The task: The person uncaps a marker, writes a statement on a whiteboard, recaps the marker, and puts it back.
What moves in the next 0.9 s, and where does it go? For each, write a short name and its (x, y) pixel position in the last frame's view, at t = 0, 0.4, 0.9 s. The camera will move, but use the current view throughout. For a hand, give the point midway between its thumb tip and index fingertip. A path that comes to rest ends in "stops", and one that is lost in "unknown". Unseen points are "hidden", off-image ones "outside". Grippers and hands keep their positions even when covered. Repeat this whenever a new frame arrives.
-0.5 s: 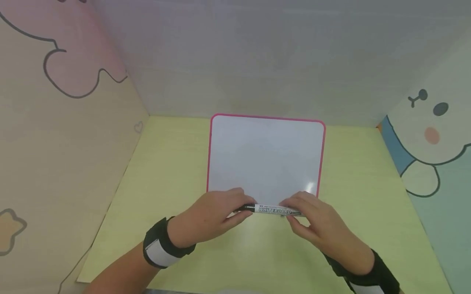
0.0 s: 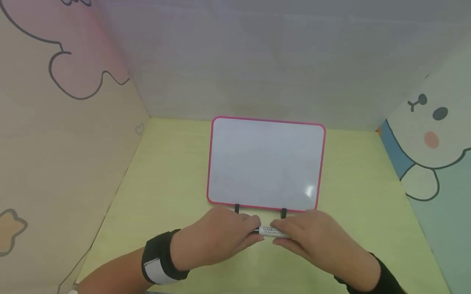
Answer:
white marker: hidden (278, 233) (279, 245)

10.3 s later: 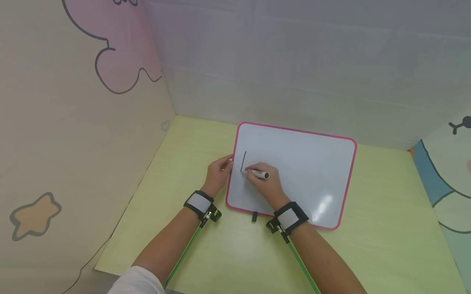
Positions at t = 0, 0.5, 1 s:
white marker: (255, 173) (258, 168) (264, 168)

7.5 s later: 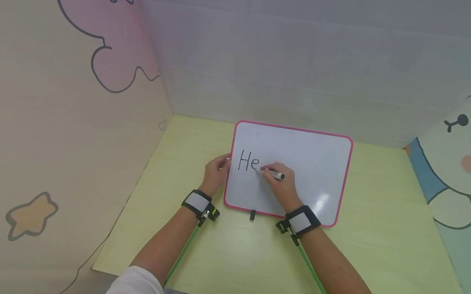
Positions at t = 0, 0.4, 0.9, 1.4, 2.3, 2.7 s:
white marker: (271, 173) (272, 172) (282, 167) (280, 166) (278, 172) (280, 173)
right hand: (262, 169) (264, 168) (273, 162) (272, 161) (270, 168) (271, 170)

